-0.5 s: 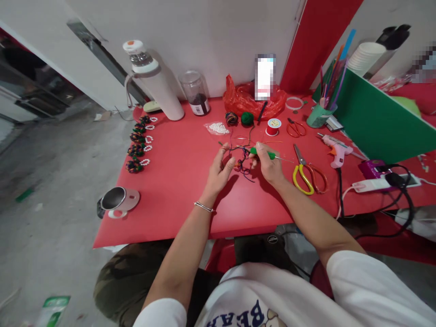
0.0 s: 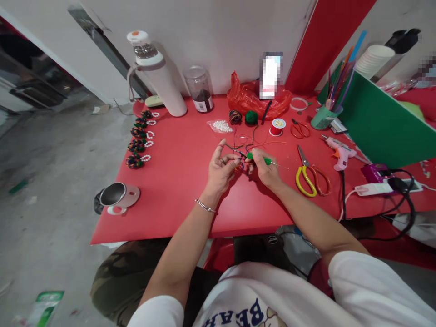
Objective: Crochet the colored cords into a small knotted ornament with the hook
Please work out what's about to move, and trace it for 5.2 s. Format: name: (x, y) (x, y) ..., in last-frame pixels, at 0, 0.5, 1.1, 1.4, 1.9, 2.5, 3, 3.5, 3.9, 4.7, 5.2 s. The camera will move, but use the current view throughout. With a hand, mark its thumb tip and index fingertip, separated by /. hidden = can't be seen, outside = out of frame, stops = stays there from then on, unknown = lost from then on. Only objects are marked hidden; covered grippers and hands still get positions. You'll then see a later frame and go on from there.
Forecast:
green-handled crochet hook: (260, 159) (259, 160) (259, 160) (258, 160) (260, 159) (261, 158) (259, 158) (259, 158) (262, 158) (256, 169) (251, 170)
left hand: (241, 160)/(224, 138) (241, 161)/(225, 138) (241, 162)/(225, 138) (241, 161)/(225, 139) (242, 163)/(226, 139) (241, 161)/(225, 137) (240, 163)/(226, 139) (239, 170)/(239, 154) (237, 172)/(238, 156) (236, 167)/(232, 152) (235, 158)/(229, 151)
right hand: (254, 149)/(247, 163) (252, 151)/(247, 165) (252, 151)/(247, 165) (251, 152)/(247, 166) (253, 151)/(249, 165) (255, 149)/(247, 162) (251, 151)/(247, 163) (252, 148)/(246, 161) (251, 151)/(247, 164) (243, 166)/(239, 170) (239, 170)/(235, 167)

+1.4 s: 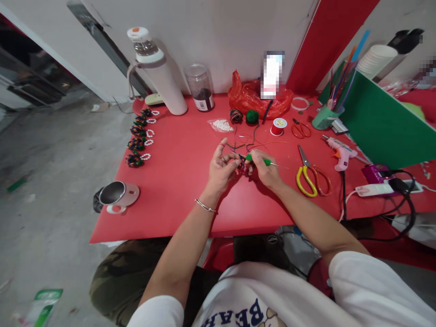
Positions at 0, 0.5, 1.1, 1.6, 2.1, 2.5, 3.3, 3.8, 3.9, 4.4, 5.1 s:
green-handled crochet hook: (260, 160) (261, 159) (262, 158) (260, 158) (260, 157) (263, 158) (257, 168) (252, 170) (252, 170) (248, 169) (254, 166)
left hand: (242, 160)/(226, 138) (243, 163)/(227, 138) (242, 161)/(226, 136) (241, 162)/(227, 138) (240, 169)/(240, 154) (238, 171)/(239, 155) (237, 167)/(233, 151) (236, 157)/(230, 150) (238, 160)/(231, 149) (235, 155)/(227, 141) (236, 157)/(222, 139)
right hand: (252, 151)/(248, 166) (255, 150)/(250, 165) (256, 149)/(248, 162) (252, 150)/(248, 162) (253, 148)/(248, 160) (252, 151)/(248, 163) (244, 166)/(240, 169) (240, 169)/(236, 167) (240, 169)/(236, 166) (238, 167)/(237, 164) (242, 165)/(241, 164)

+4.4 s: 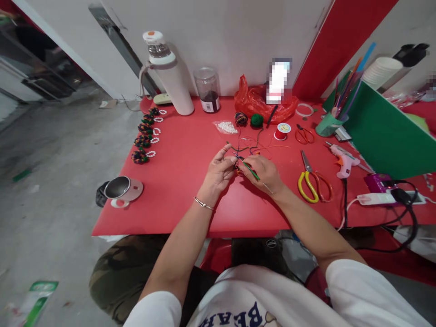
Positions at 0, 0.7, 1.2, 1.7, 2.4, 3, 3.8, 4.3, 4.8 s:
green-handled crochet hook: (251, 171) (257, 168) (254, 169) (264, 166) (261, 168) (250, 169) (263, 165) stops
left hand: (239, 157)/(231, 143) (240, 159)/(227, 141) (237, 162)/(234, 146) (237, 164)/(234, 150) (242, 162)/(235, 146) (244, 159)/(236, 145) (237, 164)/(236, 151) (235, 167)/(236, 155) (244, 164)/(240, 151)
right hand: (241, 168)/(240, 165) (245, 166)/(244, 166) (242, 172)/(239, 164) (250, 164)/(245, 168) (248, 164)/(241, 164) (241, 165)/(237, 159) (250, 169)/(243, 162) (250, 169)/(244, 166) (249, 161)/(244, 161)

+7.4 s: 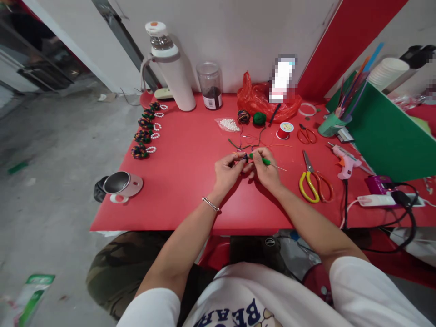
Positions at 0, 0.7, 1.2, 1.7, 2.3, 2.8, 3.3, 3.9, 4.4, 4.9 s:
green-handled crochet hook: (261, 160) (262, 167) (270, 159) (269, 158) (268, 160) stops
left hand: (247, 161)/(245, 157) (245, 159)/(244, 157) (240, 154)/(238, 159) (248, 165)/(240, 142) (245, 165)/(240, 143) (246, 166)/(244, 147) (247, 166)/(244, 148) (246, 167)/(245, 148) (243, 166)/(242, 147) (242, 167)/(241, 146)
right hand: (253, 152)/(252, 156) (249, 158)/(248, 168) (268, 146)/(255, 160) (268, 143)/(255, 160) (257, 148)/(254, 161) (255, 150)/(253, 161) (255, 151)/(252, 164) (254, 153)/(254, 165) stops

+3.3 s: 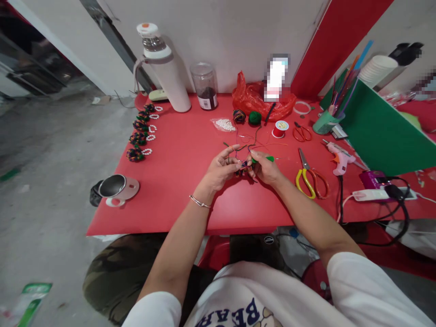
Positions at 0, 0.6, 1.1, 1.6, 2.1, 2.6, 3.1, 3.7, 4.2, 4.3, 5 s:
green-handled crochet hook: (263, 160) (264, 160) (265, 161) (266, 160) (266, 163) (249, 169) (264, 167) (262, 162) (258, 168) (260, 169) (279, 176)
multicolored cord crochet piece: (243, 168) (242, 169) (241, 170) (241, 170) (238, 170) (237, 168) (236, 170) (241, 168) (242, 167) (244, 165) (247, 177)
left hand: (243, 165)/(240, 147) (242, 166)/(241, 147) (240, 165)/(238, 146) (238, 167)/(237, 146) (238, 165)/(233, 144) (237, 156)/(227, 141) (234, 163)/(233, 150) (243, 162)/(237, 145) (245, 156)/(233, 138) (247, 155)/(233, 136) (252, 171)/(246, 144)
right hand: (251, 149)/(248, 163) (250, 152)/(250, 163) (250, 154)/(249, 166) (249, 153)/(249, 165) (248, 155)/(254, 169) (237, 163)/(241, 166) (248, 165)/(245, 171) (249, 153)/(245, 165) (247, 157)/(246, 163) (251, 157)/(247, 162) (265, 180)/(255, 173)

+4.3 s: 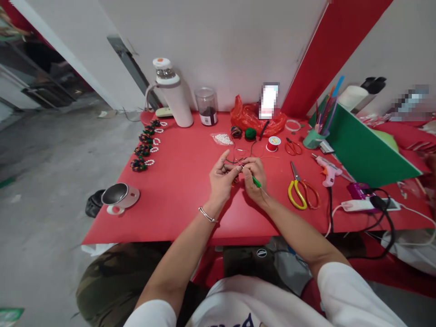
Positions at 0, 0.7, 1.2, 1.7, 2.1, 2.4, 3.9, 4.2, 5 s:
green-handled crochet hook: (254, 179) (269, 186) (282, 204) (258, 202) (255, 201) (261, 201) (261, 201) (255, 202) (265, 194)
multicolored cord crochet piece: (239, 175) (241, 186) (236, 209) (239, 193) (232, 198) (229, 203) (238, 201) (238, 200) (235, 203)
left hand: (242, 166)/(230, 150) (245, 180)/(240, 157) (238, 203)/(243, 178) (244, 184)/(233, 161) (233, 191)/(233, 173) (230, 198)/(234, 179) (247, 196)/(241, 179) (246, 195)/(239, 175) (237, 200)/(236, 185)
right hand: (245, 168)/(242, 173) (256, 188)/(249, 182) (263, 202)/(256, 204) (250, 185)/(239, 190) (249, 201)/(237, 194) (249, 202)/(242, 196) (250, 187)/(243, 194) (250, 191)/(242, 195) (255, 186)/(249, 196)

